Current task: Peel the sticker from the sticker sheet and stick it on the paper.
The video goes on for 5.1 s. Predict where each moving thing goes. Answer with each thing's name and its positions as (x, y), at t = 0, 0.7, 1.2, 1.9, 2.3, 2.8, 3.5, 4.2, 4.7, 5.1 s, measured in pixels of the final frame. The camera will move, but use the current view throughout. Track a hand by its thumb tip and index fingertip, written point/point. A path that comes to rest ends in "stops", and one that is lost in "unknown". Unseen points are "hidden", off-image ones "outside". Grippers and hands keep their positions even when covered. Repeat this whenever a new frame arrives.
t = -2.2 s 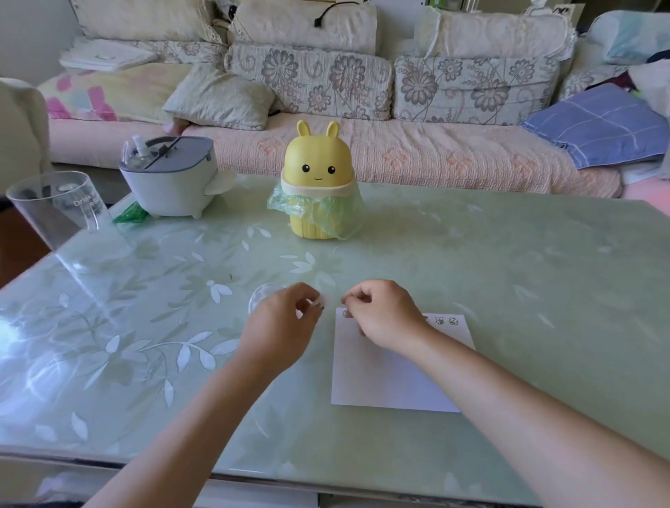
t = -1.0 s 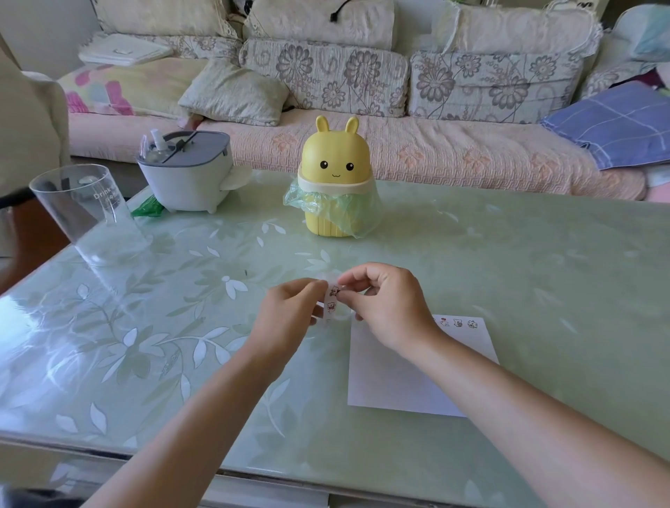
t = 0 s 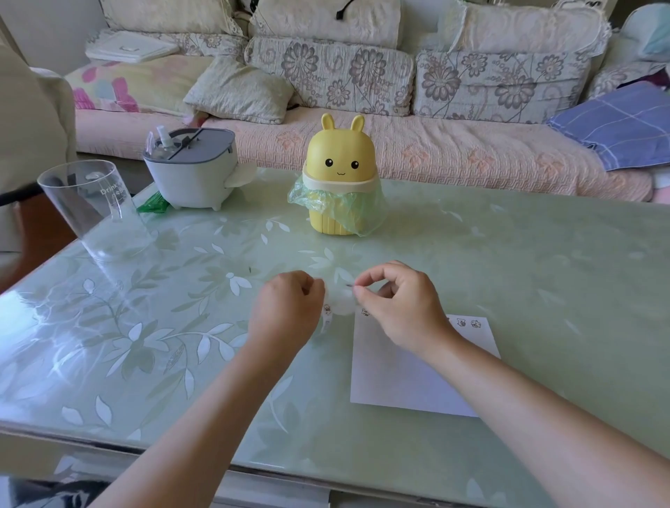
white sticker strip: (331, 307) (298, 301) (298, 301) (298, 301) (298, 301) (298, 301) (298, 301) (298, 301) (313, 285) (316, 287)
small cartoon sticker: (352, 287) (397, 312) (371, 317) (365, 325) (366, 326) hidden hidden hidden hidden hidden
left hand: (313, 280)/(311, 302) (397, 368)/(407, 349) (364, 352)/(365, 323) (362, 348)/(368, 322) (360, 345)/(361, 323) (360, 345)/(359, 322) (377, 357)/(370, 312) (319, 314)/(317, 297) (323, 298)/(324, 293) (326, 302)/(327, 310)
right hand: (357, 289)/(359, 291) (403, 309)/(403, 310) (379, 315)/(379, 319) (371, 321)/(367, 323) (372, 316)/(374, 304) (381, 353)/(370, 325) (377, 351)/(362, 310) (361, 319)/(348, 308) (338, 296)/(337, 289) (330, 298)/(333, 292)

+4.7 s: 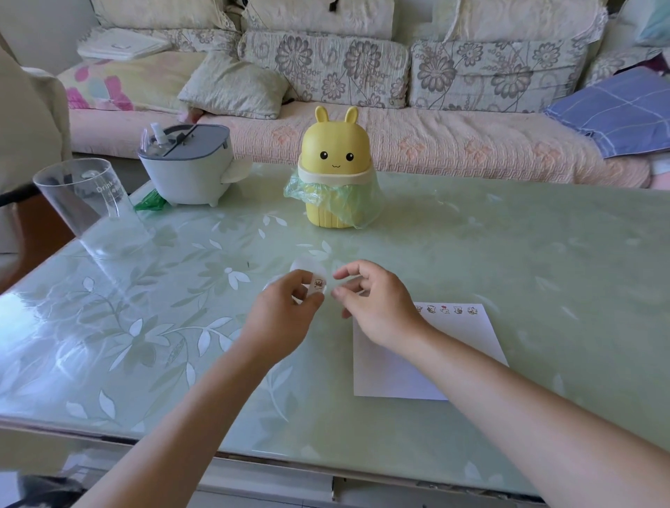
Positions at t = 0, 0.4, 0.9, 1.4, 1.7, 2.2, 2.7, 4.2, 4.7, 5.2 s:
white sticker strip: (309, 277) (311, 277) (307, 309) (305, 297) (299, 273) (320, 285) stops
small cartoon sticker: (318, 282) (325, 290) (320, 297) (330, 292) (373, 296) (385, 314) (381, 319) hidden (381, 317) (381, 317)
left hand: (320, 289)/(322, 285) (323, 294)/(325, 301) (315, 286)/(324, 296) (299, 284)/(297, 306) (324, 280)/(311, 280) (370, 343)/(374, 332) (367, 342)/(372, 322) (374, 341)/(379, 323) (376, 336)/(377, 323) (325, 303)/(321, 289)
right hand: (335, 287)/(334, 280) (327, 289)/(331, 284) (324, 298)/(321, 291) (339, 293)/(340, 296) (380, 295)/(380, 297) (389, 310)/(391, 314) (385, 312)/(385, 317) (401, 341)/(383, 319) (403, 340)/(384, 332) (371, 292)/(358, 285)

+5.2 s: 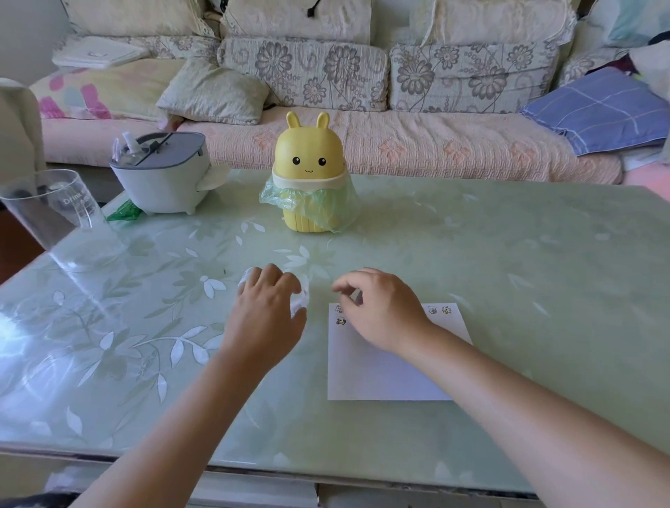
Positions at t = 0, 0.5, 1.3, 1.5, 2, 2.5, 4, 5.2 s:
white sticker strip: (297, 295) (279, 285) (261, 310) (261, 311) (273, 310) (265, 298) stops
small cartoon sticker: hidden (291, 287) (287, 295) (286, 298) (308, 292) (366, 309) (371, 319) (370, 320)
left hand: (299, 309)/(295, 294) (292, 290)/(295, 285) (281, 281)/(289, 297) (279, 285)/(290, 297) (275, 284)/(282, 302) (316, 293)/(314, 290) (345, 338)/(361, 324) (363, 339)/(370, 326)
right hand: (344, 295)/(331, 289) (313, 288)/(312, 286) (291, 294)/(288, 286) (291, 298)/(286, 290) (313, 294)/(311, 297) (369, 308)/(373, 295) (368, 313)/(387, 307) (378, 347)/(372, 307)

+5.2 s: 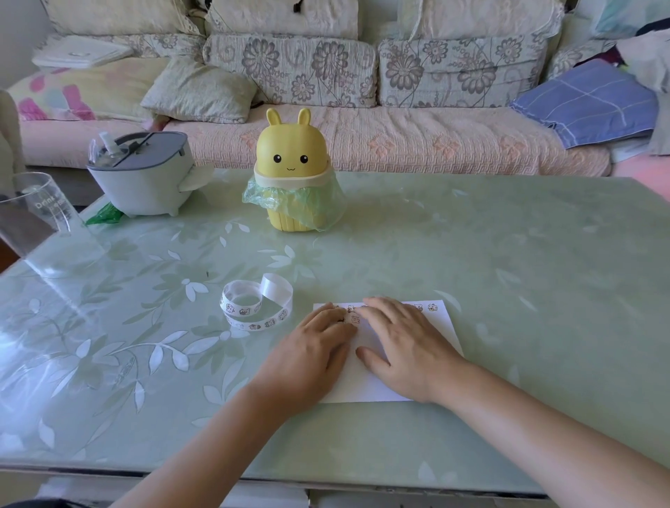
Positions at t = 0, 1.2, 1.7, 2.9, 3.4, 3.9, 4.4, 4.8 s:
white sticker strip: (256, 302) (256, 302) (266, 279) (241, 300) (248, 305) (240, 300) stops
small cartoon sticker: hidden hidden hidden (264, 302) (281, 294) (355, 298) (371, 318) (369, 320)
left hand: (345, 340)/(354, 326) (289, 309)/(278, 296) (277, 290)/(275, 295) (257, 292)/(270, 303) (253, 289)/(257, 309) (304, 298)/(302, 289) (342, 345)/(356, 326) (344, 343)/(356, 323)
right hand: (361, 348)/(356, 307) (339, 305)/(328, 303) (298, 297)/(295, 290) (270, 301)/(266, 300) (289, 291)/(288, 295) (357, 297)/(357, 298) (375, 313)/(374, 317) (374, 316)/(373, 321)

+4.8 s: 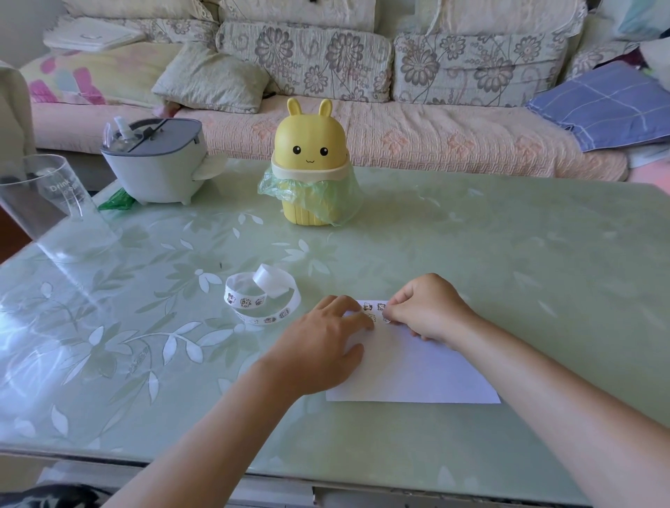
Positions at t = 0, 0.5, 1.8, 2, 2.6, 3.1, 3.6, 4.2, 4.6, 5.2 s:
white sticker strip: (262, 295) (262, 295) (262, 295) (262, 295) (262, 295) (268, 272) (280, 295) (288, 305) (290, 306) (300, 291)
small cartoon sticker: hidden hidden hidden hidden hidden hidden (292, 295) (293, 300) (293, 301) (343, 292)
left hand: (361, 341)/(373, 321) (367, 340)/(381, 313) (386, 350)/(379, 301) (382, 347)/(377, 298) (291, 316)/(280, 297) (286, 286)/(285, 299) (287, 280)/(294, 296) (286, 291)/(297, 300) (287, 292)/(296, 302) (307, 279)/(292, 280)
right hand: (391, 315)/(391, 320) (387, 311)/(403, 311) (380, 353)/(377, 299) (389, 349)/(378, 299) (350, 304)/(341, 291) (305, 290)/(299, 278) (294, 290)/(298, 279) (298, 296)/(292, 290) (302, 298)/(299, 299) (343, 289)/(349, 270)

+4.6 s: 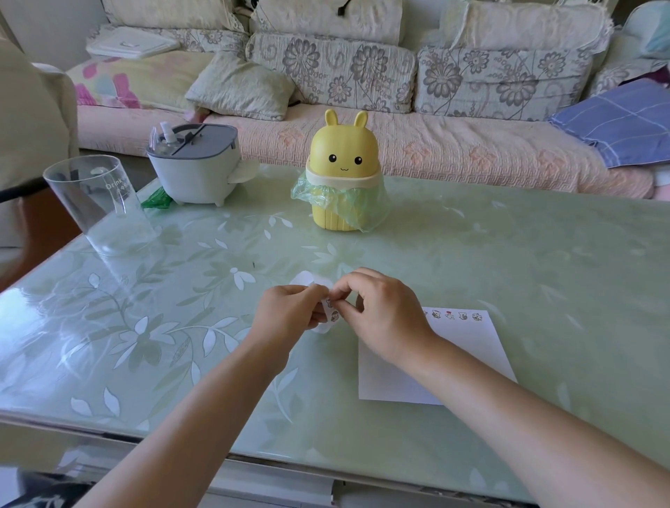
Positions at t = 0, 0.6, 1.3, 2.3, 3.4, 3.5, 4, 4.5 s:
white sticker strip: (322, 307) (330, 293) (312, 292) stops
small cartoon sticker: (329, 302) (376, 296) (433, 322) (427, 323) hidden hidden (429, 323) hidden
left hand: (324, 293)/(331, 302) (342, 281)/(329, 282) (411, 345)/(421, 328) (407, 344)/(420, 324) (422, 347)/(416, 323) (424, 346)/(419, 310) (408, 342)/(404, 304) (341, 314)/(336, 303)
right hand: (337, 299)/(335, 299) (377, 292)/(382, 275) (435, 317)/(438, 321) (423, 315)/(444, 309) (438, 353)/(429, 305) (437, 355)/(425, 304) (428, 333)/(424, 311) (381, 307)/(368, 304)

